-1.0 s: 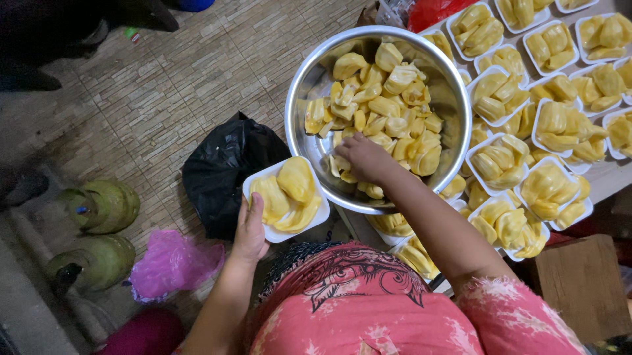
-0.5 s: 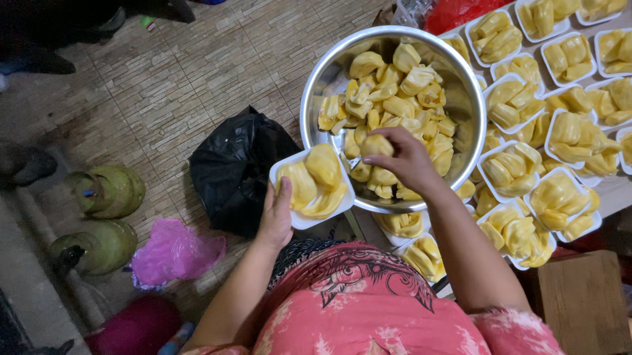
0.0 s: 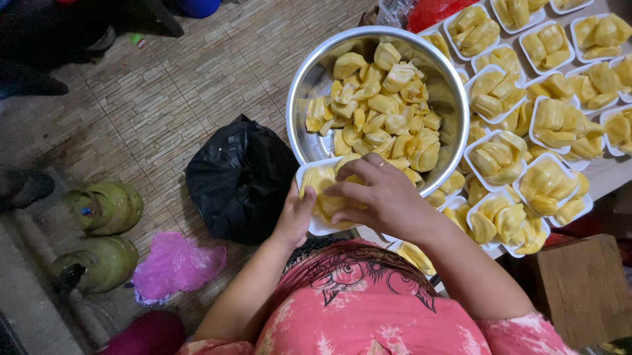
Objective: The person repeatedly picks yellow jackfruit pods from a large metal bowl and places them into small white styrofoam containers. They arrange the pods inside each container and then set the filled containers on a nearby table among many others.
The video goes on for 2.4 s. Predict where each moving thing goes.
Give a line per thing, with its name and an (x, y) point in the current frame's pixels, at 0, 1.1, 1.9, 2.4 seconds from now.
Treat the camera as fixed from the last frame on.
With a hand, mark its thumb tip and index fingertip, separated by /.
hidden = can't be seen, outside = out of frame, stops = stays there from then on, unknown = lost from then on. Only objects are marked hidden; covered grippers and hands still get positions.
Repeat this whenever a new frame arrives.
white styrofoam tray of jackfruit pods: (333, 195) (411, 205) (597, 212) (596, 190)
yellow jackfruit pod: (336, 204) (408, 216) hidden hidden
left hand: (310, 184)/(310, 162) (384, 174)/(405, 169) (510, 203)/(514, 204) (432, 211)/(443, 204)
right hand: (329, 220)/(331, 192) (450, 216)/(443, 199) (614, 234)/(617, 226) (605, 206)/(609, 203)

